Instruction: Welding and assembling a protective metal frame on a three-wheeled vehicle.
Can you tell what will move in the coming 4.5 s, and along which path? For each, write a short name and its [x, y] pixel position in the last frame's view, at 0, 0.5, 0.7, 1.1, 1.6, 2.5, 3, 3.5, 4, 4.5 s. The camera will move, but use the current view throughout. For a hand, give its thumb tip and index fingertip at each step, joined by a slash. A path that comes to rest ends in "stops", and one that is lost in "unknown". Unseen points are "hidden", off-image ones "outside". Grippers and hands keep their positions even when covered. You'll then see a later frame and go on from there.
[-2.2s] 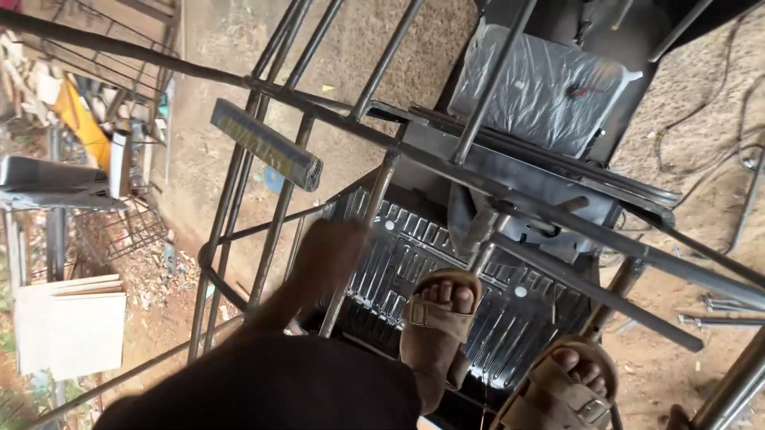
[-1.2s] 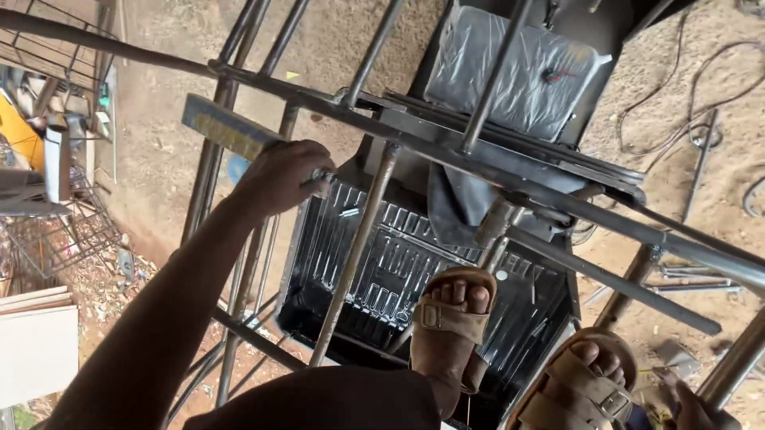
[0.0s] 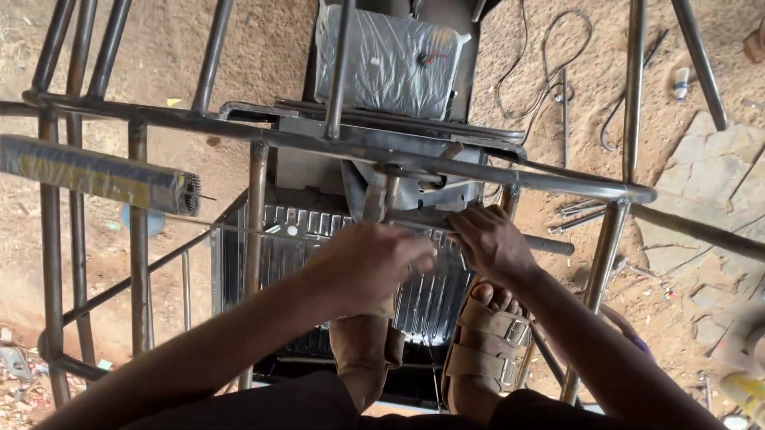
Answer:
thin welding rod: [281, 235] [286, 122] [344, 127] [354, 98] [323, 103] [265, 293] [370, 301] [389, 209] [305, 213] [256, 215]
metal-handled hammer: [460, 225] [472, 235] [470, 235] [473, 244] [473, 244] [473, 244] [473, 244] [473, 244] [473, 244] [473, 235]
black electrode holder with cable: [428, 180] [433, 190] [435, 194] [439, 202] [481, 215] hidden hidden [601, 245] [556, 240] [508, 233]
left hand: [423, 251]/[424, 247] [406, 166]/[406, 160] [403, 172]/[400, 167] [392, 177]/[382, 178] [443, 195]/[431, 202] [144, 68]/[195, 99] [376, 220]/[390, 252] [400, 184]/[404, 213] [166, 166]/[188, 141] [383, 243]/[390, 239]
right hand: [454, 228]/[451, 214] [454, 243]/[458, 220] [467, 235]/[471, 218] [473, 231]/[471, 224] [535, 211]/[460, 243] outside outside [616, 230]/[579, 245] [537, 244]/[550, 230] [521, 249]/[543, 238]

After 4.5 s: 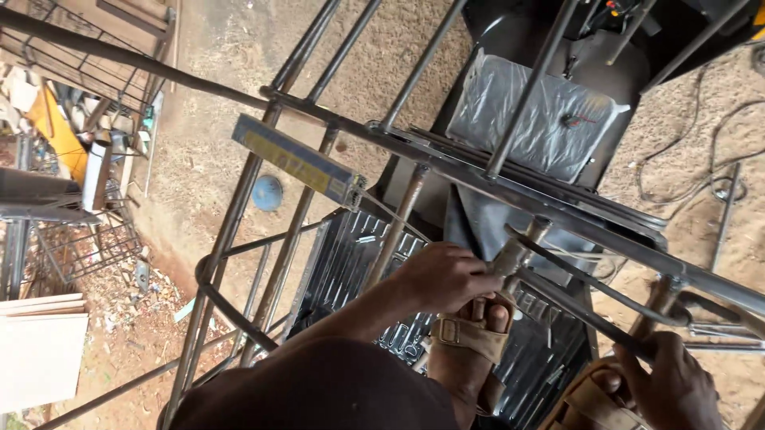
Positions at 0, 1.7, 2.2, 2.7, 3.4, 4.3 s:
thin welding rod: [400, 223] [385, 215] stops
metal-handled hammer: [588, 317] [712, 69] [709, 21] [634, 145] [708, 186] hidden
steel tube: [630, 33] [630, 33] [630, 33] [591, 99] [616, 120] [593, 116]
left hand: [488, 289]/[497, 288] [353, 329]/[333, 311] unknown
right hand: [621, 352]/[652, 351] [721, 93]/[712, 104] [696, 46]/[699, 52] [636, 169]/[628, 179] [695, 203]/[681, 213] unknown

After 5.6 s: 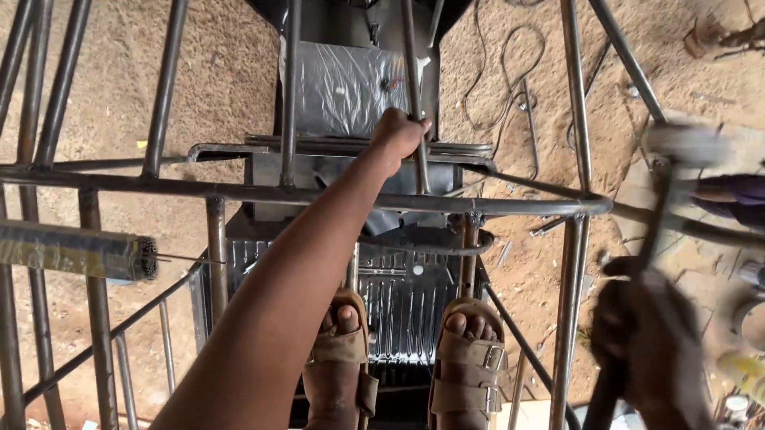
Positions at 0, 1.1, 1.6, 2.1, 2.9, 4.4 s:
metal-handled hammer: [646, 257] [490, 250] [487, 260] [550, 277] [633, 282] [436, 291]
steel tube: [412, 78] [414, 89] [399, 58] [396, 58] [399, 80] [406, 85]
left hand: [429, 124]/[423, 136] [424, 123]/[415, 133] [417, 145]/[403, 151] [409, 145]/[403, 153] [407, 115]/[404, 122] [414, 113]/[409, 121]
right hand: [668, 274]/[625, 275] [477, 228]/[465, 234] [497, 280]/[488, 274] [541, 319]/[544, 311] [578, 282]/[584, 272] [422, 241]/[416, 249]

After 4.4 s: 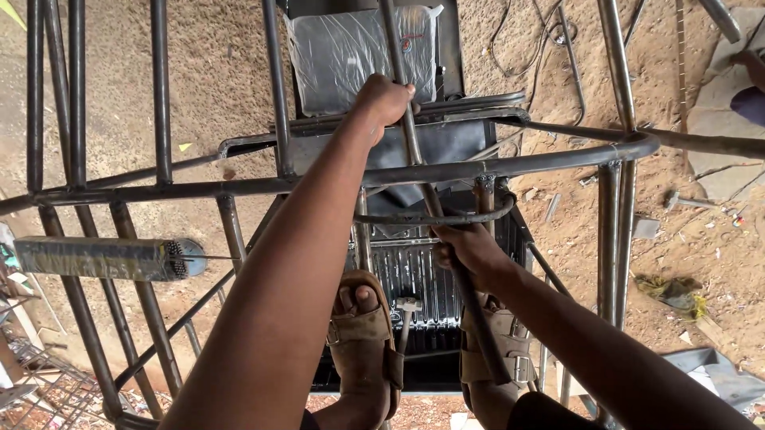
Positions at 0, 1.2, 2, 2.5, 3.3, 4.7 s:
metal-handled hammer: [460, 272] [710, 234] [659, 269] [562, 248] [580, 284] [580, 284]
black electrode holder with cable: [500, 197] [500, 197] [500, 197] [500, 197] [512, 195] [554, 226]
right hand: [437, 224]/[432, 233] [640, 229]/[634, 214] [600, 255]/[594, 239] [509, 258]/[500, 241] [516, 174]/[507, 186] [574, 223]/[558, 222]

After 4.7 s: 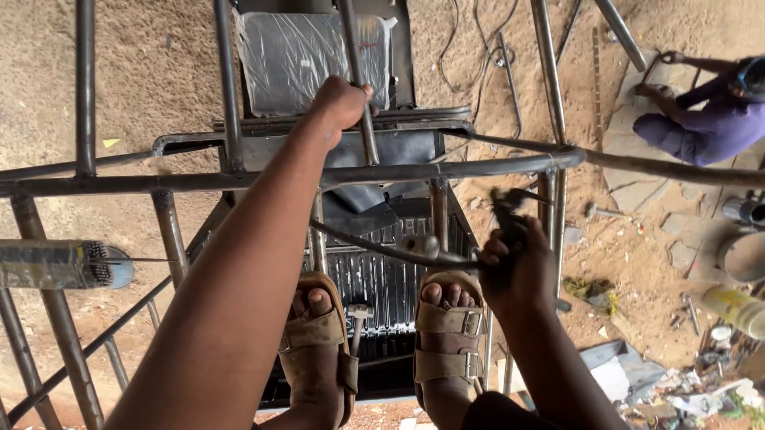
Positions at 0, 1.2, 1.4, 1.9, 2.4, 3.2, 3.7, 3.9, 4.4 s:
black electrode holder with cable: [512, 227] [411, 204] [403, 217] [410, 227] [400, 206] [393, 197] [386, 194] [382, 196] [387, 191]
steel tube: [356, 62] [356, 74] [354, 61] [346, 27] [353, 53] [355, 60] [358, 62] [359, 64] [370, 59]
left hand: [372, 89]/[370, 101] [373, 105]/[363, 110] [374, 105]/[364, 111] [377, 114]/[363, 123] [374, 100]/[361, 106] [373, 96]/[362, 101] [377, 95]/[367, 101] [377, 97]/[369, 100] [380, 102]/[377, 107]
right hand: [529, 224]/[515, 223] [396, 239]/[418, 189] [392, 242]/[411, 202] [393, 256]/[417, 209] [386, 229]/[408, 195] [382, 222]/[401, 190] [373, 223]/[392, 179] stops

